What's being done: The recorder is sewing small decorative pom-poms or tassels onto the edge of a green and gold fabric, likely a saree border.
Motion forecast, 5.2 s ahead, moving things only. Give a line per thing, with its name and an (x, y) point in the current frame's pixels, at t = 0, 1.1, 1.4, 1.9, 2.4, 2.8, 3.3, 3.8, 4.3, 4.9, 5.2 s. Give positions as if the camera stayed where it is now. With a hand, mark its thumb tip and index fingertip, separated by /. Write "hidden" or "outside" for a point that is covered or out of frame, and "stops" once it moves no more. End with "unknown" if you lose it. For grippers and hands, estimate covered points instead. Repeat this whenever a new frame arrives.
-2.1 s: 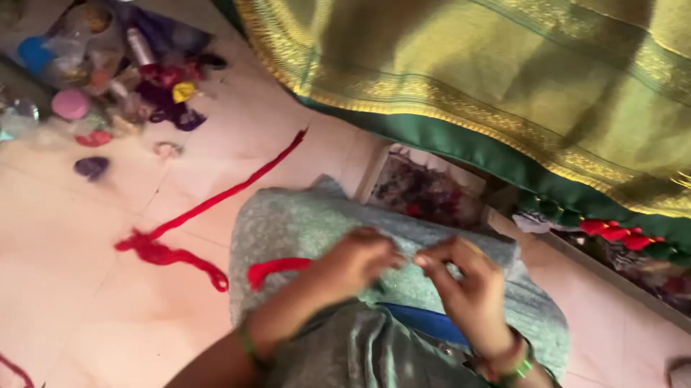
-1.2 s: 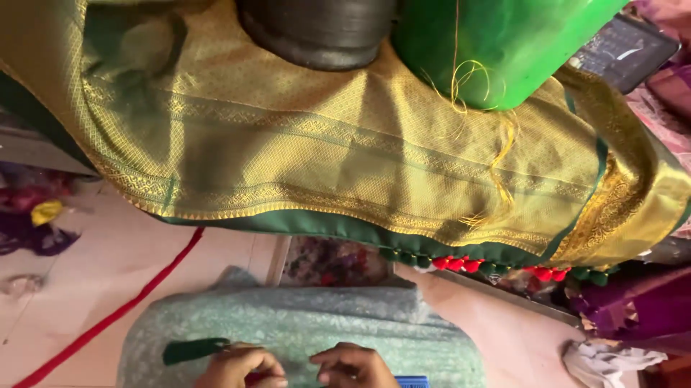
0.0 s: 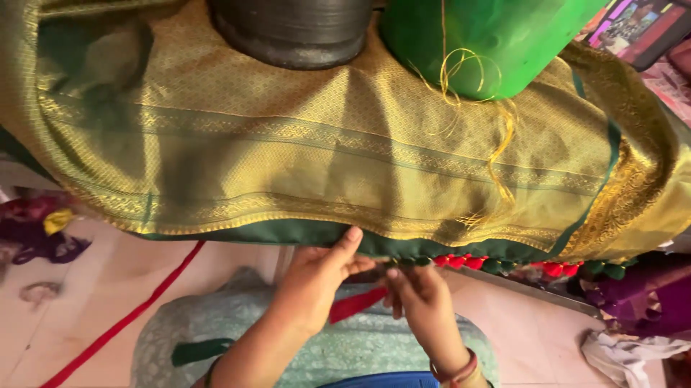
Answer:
red thread tassel: (357, 304) (359, 311) (372, 304) hidden hidden hidden (386, 284) (417, 252) (380, 310) (370, 269) (370, 288)
green and gold saree: (345, 167) (331, 174) (343, 164) (346, 163) (342, 165) (341, 164) (333, 165) (329, 163) (323, 166) (337, 154) (339, 163)
steel sewing needle: hidden hidden hidden hidden hidden hidden (425, 260) (534, 229) (424, 300) (343, 352) hidden
left hand: (356, 239)/(367, 261) (379, 283)/(382, 270) (378, 284)/(379, 270) (386, 274)/(390, 300) (389, 273)/(397, 277) (380, 260)/(395, 283) (384, 265)/(401, 286) (380, 256)/(382, 284) (365, 277)/(374, 262) (372, 268)/(383, 274) (364, 268)/(365, 249)
right hand: (393, 274)/(388, 279) (396, 292)/(393, 288) (399, 294)/(393, 290) (387, 283)/(385, 276) (405, 273)/(408, 266) (401, 274)/(410, 281) (452, 243)/(453, 248) (542, 225)/(545, 238) (466, 351)/(444, 343) (402, 251)/(381, 254) (386, 270)/(375, 268)

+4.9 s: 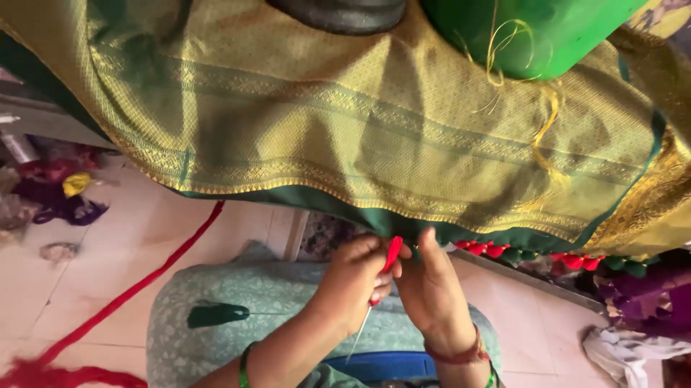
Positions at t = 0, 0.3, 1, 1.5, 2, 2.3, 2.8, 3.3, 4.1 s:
red thread tassel: (392, 254) (393, 271) (390, 262) (385, 263) (382, 268) (380, 275) (386, 258) (385, 276) hidden
blue plastic comb: (380, 364) (380, 364) (370, 369) (365, 368) (431, 354) (442, 340) (469, 308) (445, 360) (364, 364)
left hand: (390, 253)/(401, 260) (389, 252)/(391, 234) (399, 244)/(402, 237) (404, 244)/(405, 244) (403, 249)/(402, 258) (401, 246)/(401, 245) (399, 247)/(396, 252) (399, 248)/(398, 248) (395, 252)/(398, 265)
right hand: (423, 238)/(401, 240) (404, 256)/(392, 254) (392, 378)/(394, 373) (410, 374)/(396, 356) (487, 344)/(459, 321) (493, 341)/(465, 321) (493, 321)/(472, 298) (489, 351)/(465, 341) (412, 374)/(406, 339)

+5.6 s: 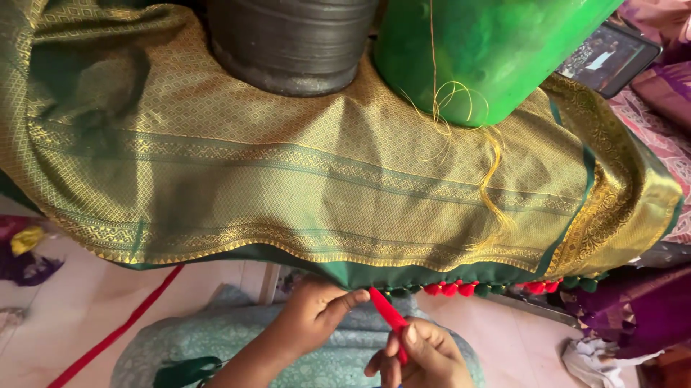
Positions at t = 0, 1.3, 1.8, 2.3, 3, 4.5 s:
red thread tassel: (389, 313) (358, 298) (357, 301) (357, 304) hidden (372, 292)
left hand: (366, 295)/(363, 296) (352, 294)/(353, 286) (369, 286)/(364, 294) (352, 292)/(351, 275) (365, 309)/(358, 297) (377, 298)/(374, 294)
right hand: (414, 328)/(396, 351) (371, 279)/(367, 265) (367, 301)/(364, 283) (373, 290)/(360, 292) (382, 284)/(374, 289) (452, 267)/(441, 262)

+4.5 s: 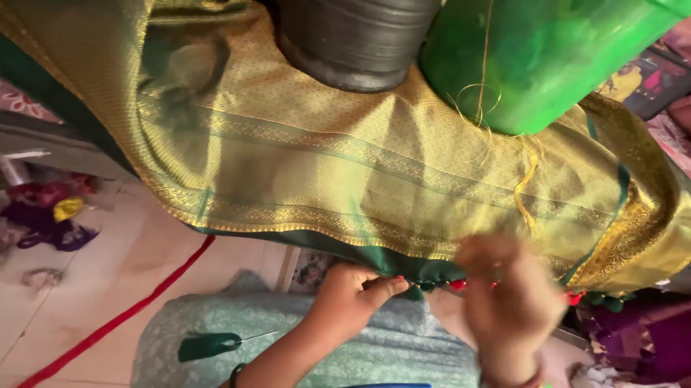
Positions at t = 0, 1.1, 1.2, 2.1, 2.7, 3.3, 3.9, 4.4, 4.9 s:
red thread tassel: (399, 279) (413, 289) (409, 288) (401, 284) (401, 290) (400, 288) (399, 285) (394, 281) (398, 286)
green and gold saree: (373, 178) (378, 173) (372, 172) (368, 170) (375, 169) (372, 170) (371, 168) stops
gold thread strand: hidden (411, 322) (420, 317) (430, 310) hidden hidden (395, 322) (402, 321) (421, 325)
left hand: (404, 284)/(400, 282) (409, 277)/(418, 286) (407, 275)/(415, 284) (394, 266)/(404, 275) (400, 273)/(408, 283) (405, 277)/(410, 291) (399, 267)/(403, 281) (393, 263)/(401, 273) (399, 267)/(408, 281)
right hand: (484, 259)/(475, 252) (420, 329)/(412, 324) (431, 325)/(423, 320) (455, 321)/(445, 327) (634, 363)/(599, 352) (385, 345)/(378, 294) (417, 357)/(421, 306) (446, 366)/(445, 332) (446, 345)/(449, 320)

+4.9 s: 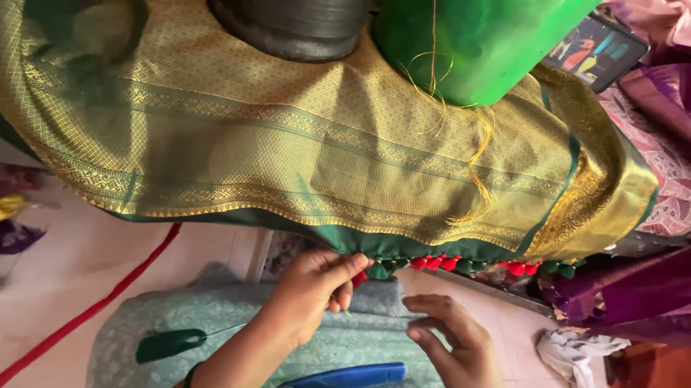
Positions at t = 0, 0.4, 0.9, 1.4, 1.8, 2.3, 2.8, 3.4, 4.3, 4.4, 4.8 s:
red thread tassel: (358, 278) (358, 278) (352, 288) (342, 269) (337, 277) (330, 289) (337, 292) (341, 269) (336, 270) (339, 268) (351, 266)
green and gold saree: (324, 154) (332, 157) (333, 158) (324, 155) (339, 158) (337, 157) (333, 159) (336, 160) (337, 162) (338, 162) (328, 161)
gold thread strand: (383, 316) hidden hidden hidden hidden hidden (355, 278) (361, 284) (356, 264) (358, 271) hidden
left hand: (359, 259)/(369, 272) (360, 262)/(367, 272) (363, 273)/(357, 285) (347, 272)/(351, 275) (346, 268)/(349, 271) (345, 271)/(346, 263) (347, 271)/(350, 273) (349, 273)/(350, 272) (342, 271)/(346, 261) (351, 270)/(347, 266) (353, 269)/(350, 267)
right hand: (409, 333)/(411, 308) (350, 316)/(360, 300) (396, 282)/(390, 276) (383, 268)/(365, 253) (342, 268)/(331, 253) (363, 255)/(347, 245) (369, 280)/(366, 269) (390, 311)/(374, 299) (361, 256)/(347, 241) (371, 263)/(367, 249) (369, 265)/(370, 264)

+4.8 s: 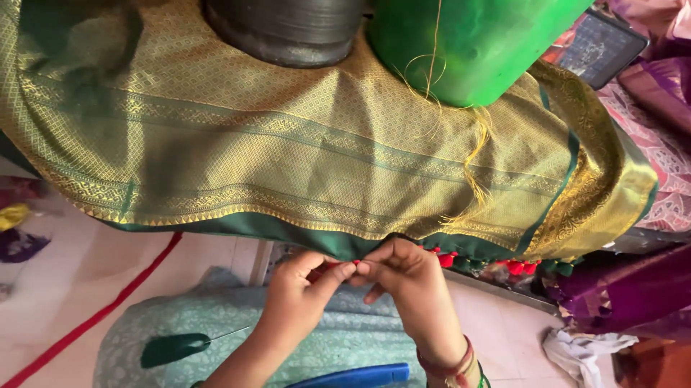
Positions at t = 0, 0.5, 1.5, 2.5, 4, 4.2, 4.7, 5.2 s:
red thread tassel: (348, 265) (344, 265) hidden (344, 266) (349, 275) (348, 284) (355, 267) (352, 268)
green and gold saree: (324, 160) (325, 157) (337, 153) (329, 158) (331, 156) (327, 157) (320, 157) (321, 155)
left hand: (350, 268)/(347, 266) (351, 267)/(348, 266) (350, 273)/(344, 268) (349, 269)/(352, 267) (354, 282)/(342, 278) (350, 278)/(341, 274) (355, 278)/(344, 276) (341, 269)/(331, 270)
right hand: (366, 264)/(367, 263) (363, 272)/(363, 271) (365, 269)/(347, 255) (365, 270)/(366, 270) (366, 269)/(361, 268) (367, 267)/(363, 268) stops

